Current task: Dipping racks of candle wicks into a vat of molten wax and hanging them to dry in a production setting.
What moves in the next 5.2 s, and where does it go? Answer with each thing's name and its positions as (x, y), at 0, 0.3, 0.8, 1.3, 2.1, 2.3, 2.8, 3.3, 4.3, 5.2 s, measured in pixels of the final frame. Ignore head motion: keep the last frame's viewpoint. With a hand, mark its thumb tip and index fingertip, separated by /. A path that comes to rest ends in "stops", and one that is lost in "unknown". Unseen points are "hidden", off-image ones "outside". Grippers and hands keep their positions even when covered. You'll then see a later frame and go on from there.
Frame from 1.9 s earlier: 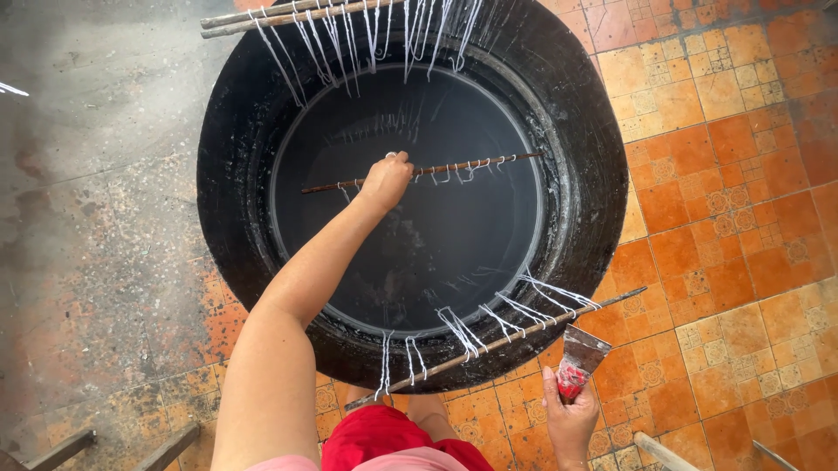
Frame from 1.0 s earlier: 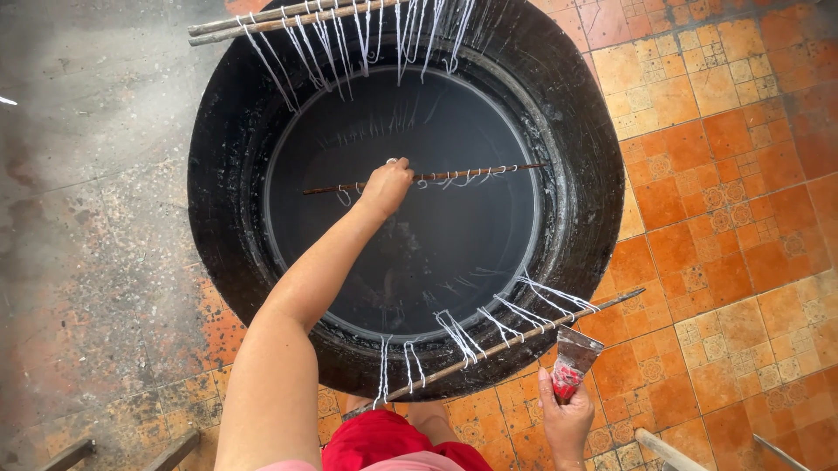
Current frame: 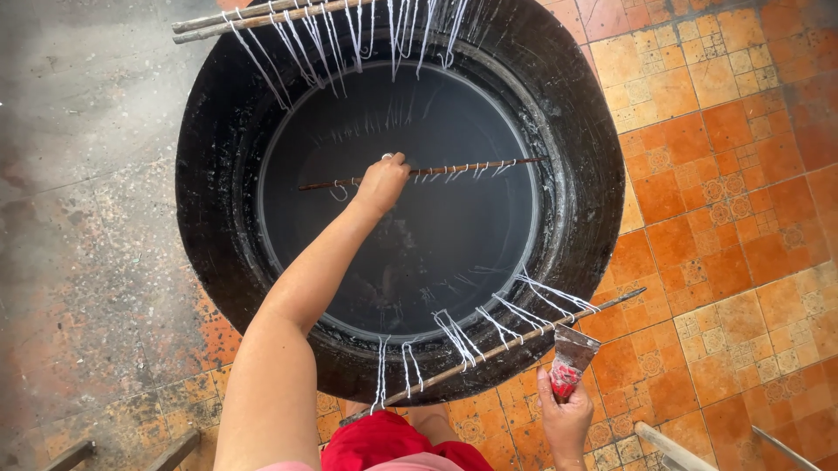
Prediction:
wooden rod with white wicks: (419, 173) (418, 176) (419, 179) (418, 179) (417, 180) (420, 183) (419, 180) (417, 181) (416, 176) (407, 274)
metal scraper with red handle: (568, 368) (571, 366) (570, 366) (571, 365) (569, 365) (568, 366) (566, 367) (566, 368) (600, 397) (532, 257)
left hand: (390, 177)/(399, 179) (392, 180)/(399, 183) (391, 183)/(400, 186) (401, 181)/(400, 186) (390, 184)/(397, 186) (404, 185)/(402, 190) (397, 184)/(401, 187) (392, 185)/(399, 186) (403, 177)/(398, 181) (367, 286)/(367, 277)
right hand: (540, 375)/(544, 387) (542, 373)/(545, 385) (542, 372)/(544, 384) (544, 371)/(545, 387) (541, 372)/(544, 388) (539, 372)/(544, 389) (540, 373)/(545, 389) (539, 374)/(543, 391) (569, 387)/(564, 399) (531, 295)/(540, 251)

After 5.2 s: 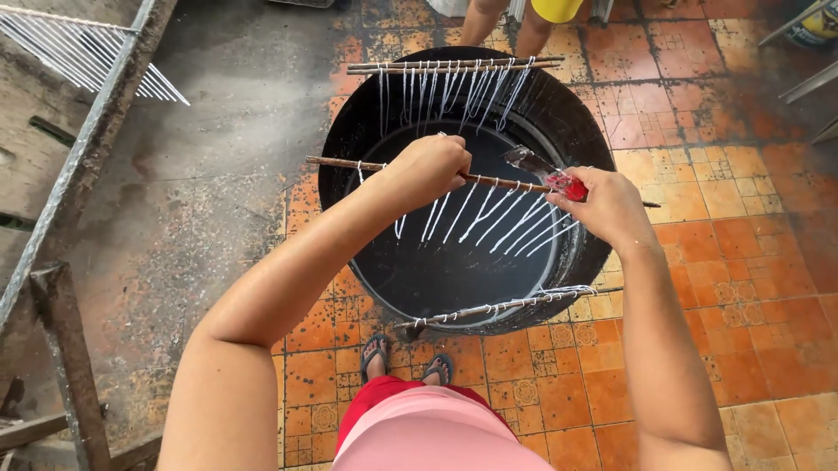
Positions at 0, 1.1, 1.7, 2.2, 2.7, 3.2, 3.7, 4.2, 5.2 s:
wooden rod with white wicks: (482, 181) (472, 192) (486, 191) (494, 172) (491, 155) (489, 95) (473, 100) (462, 98) (462, 81)
metal scraper with red handle: (555, 179) (550, 189) (556, 187) (563, 238) (519, 225) (497, 214) (503, 178) (458, 205) (401, 207)
left hand: (458, 182)/(459, 178) (373, 181)/(371, 169) (361, 177)/(365, 178) (355, 167)/(358, 168) (341, 160)/(348, 160) (318, 109)/(325, 110) (318, 118)/(323, 120) (309, 119)/(316, 120) (320, 120)/(325, 122)
right hand: (552, 200)/(560, 180) (547, 209)/(555, 190) (546, 208)/(555, 189) (546, 254)/(559, 251) (512, 238)/(525, 237) (496, 225)/(507, 226) (495, 197)/(511, 189) (458, 218)/(470, 217) (402, 220)/(414, 218)

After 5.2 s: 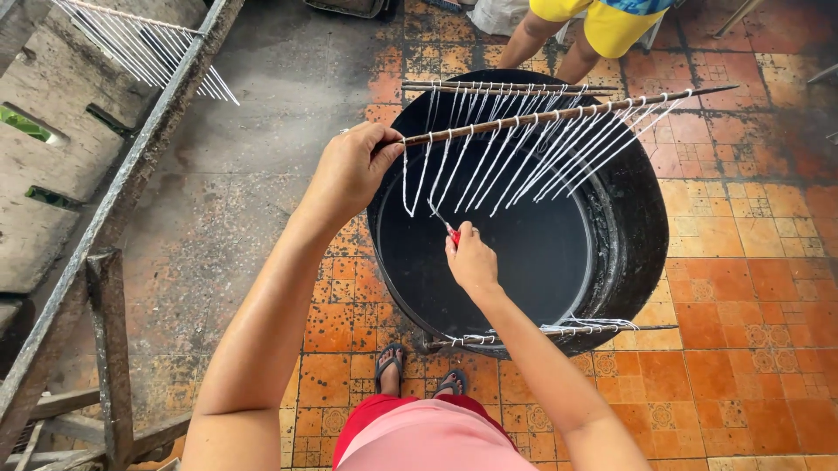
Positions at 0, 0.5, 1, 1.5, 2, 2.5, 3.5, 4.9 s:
wooden rod with white wicks: (543, 118) (548, 117) (559, 115) (548, 150) (546, 161) (547, 141) outside (54, 66)
metal scraper with red handle: (448, 226) (455, 213) (446, 251) (671, 191) (627, 173) (715, 208) (69, 104) (184, 30)
left hand: (398, 144)/(401, 145) (409, 143)/(413, 146) (411, 139)/(416, 140) (405, 161)/(410, 161) (410, 169)/(415, 170) (393, 174)/(395, 172) outside outside
right hand: (448, 240)/(460, 238) (455, 231)/(465, 226) (452, 263)/(462, 253) (629, 200)/(622, 199) (597, 184)/(591, 186) (667, 208)/(668, 212) (16, 110)/(26, 91) (167, 38)/(173, 40)

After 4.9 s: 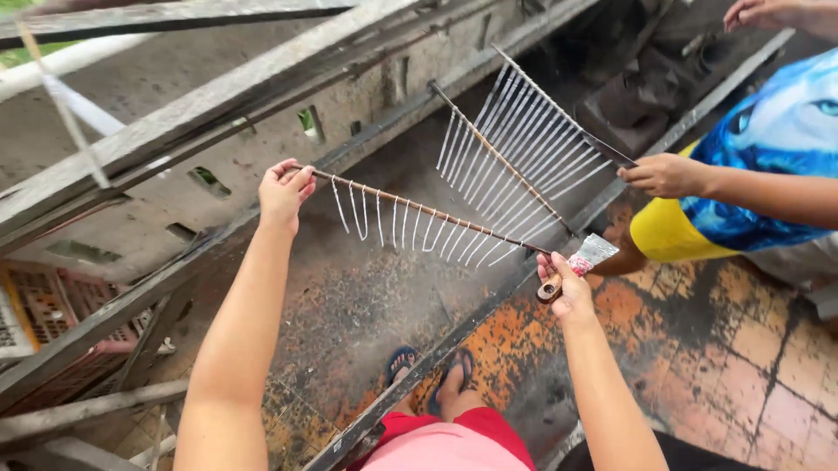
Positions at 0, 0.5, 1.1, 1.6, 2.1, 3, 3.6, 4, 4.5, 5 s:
wooden rod with white wicks: (429, 212) (467, 189) (483, 169) (486, 164) stops
metal scraper with red handle: (577, 263) (593, 266) (596, 244) (594, 240) (594, 242) (520, 227) (458, 214) (432, 235) (433, 186) (424, 221)
left hand: (309, 169)/(294, 164) (384, 122)/(377, 117) (404, 104)/(412, 94) (409, 100)/(420, 90) (412, 98)/(424, 87) (511, 258)/(516, 252) (457, 220)/(453, 213) (430, 246)/(427, 244) (435, 193)/(430, 185) (419, 231)/(416, 228)
right hand: (553, 257)/(555, 258) (567, 260)/(569, 259) (569, 242)/(568, 242) (567, 237)/(569, 237) (569, 237)/(570, 237) (512, 226)/(497, 230) (545, 233)/(549, 225) (552, 238)/(554, 232) stops

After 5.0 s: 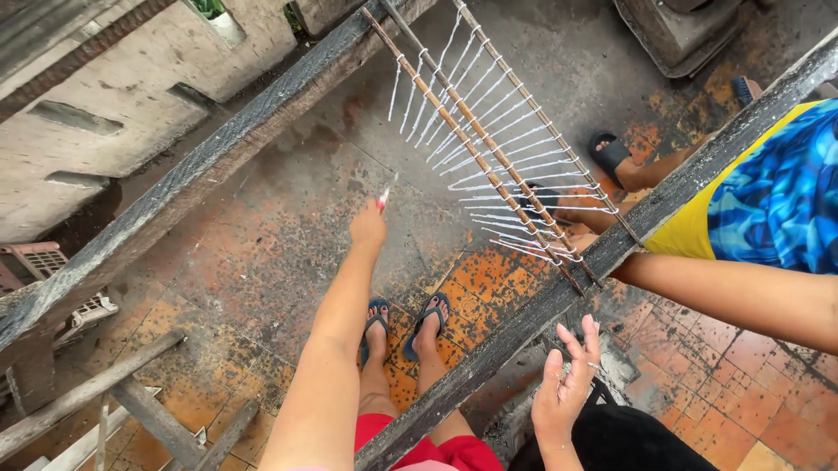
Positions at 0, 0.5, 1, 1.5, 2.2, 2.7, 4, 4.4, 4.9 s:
metal scraper with red handle: (384, 199) (397, 304) (469, 447) outside outside outside outside outside outside
left hand: (376, 215)/(373, 208) (388, 320)/(385, 306) outside/(442, 440) outside outside outside outside outside outside
right hand: (559, 354)/(557, 329) (543, 406)/(548, 383) outside outside outside outside outside outside outside

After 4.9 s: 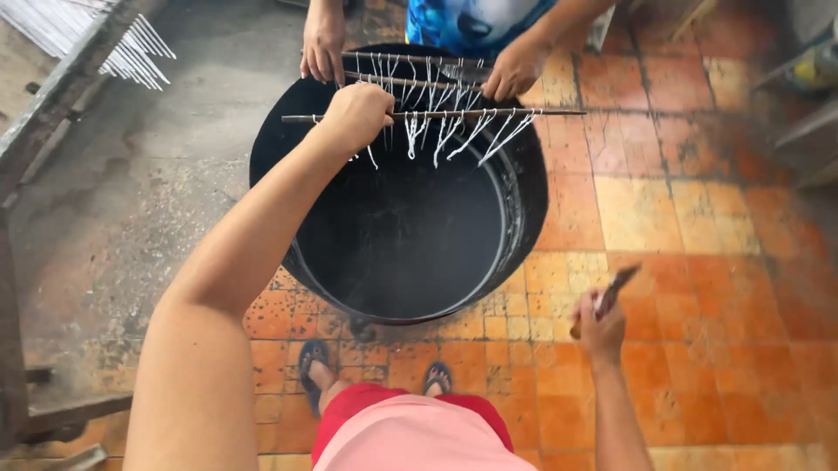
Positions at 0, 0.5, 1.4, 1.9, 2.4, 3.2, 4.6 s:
wooden rod with white wicks: (432, 115) (440, 130) (435, 156) (438, 156) (428, 162) (428, 166) (437, 171)
metal scraper with red handle: (608, 297) (592, 92) (513, 135) (507, 139) (495, 140) (490, 147) (494, 152)
left hand: (389, 122)/(384, 117) (392, 143)/(388, 135) (400, 172)/(393, 164) (425, 184)/(419, 164) (420, 179)/(418, 170) (430, 180)/(431, 173) (323, 204)/(325, 194)
right hand: (587, 295)/(582, 305) (580, 125)/(586, 117) (509, 163)/(520, 147) (512, 171)/(515, 152) (499, 173)/(501, 155) (495, 178)/(498, 163) (496, 186)/(499, 171)

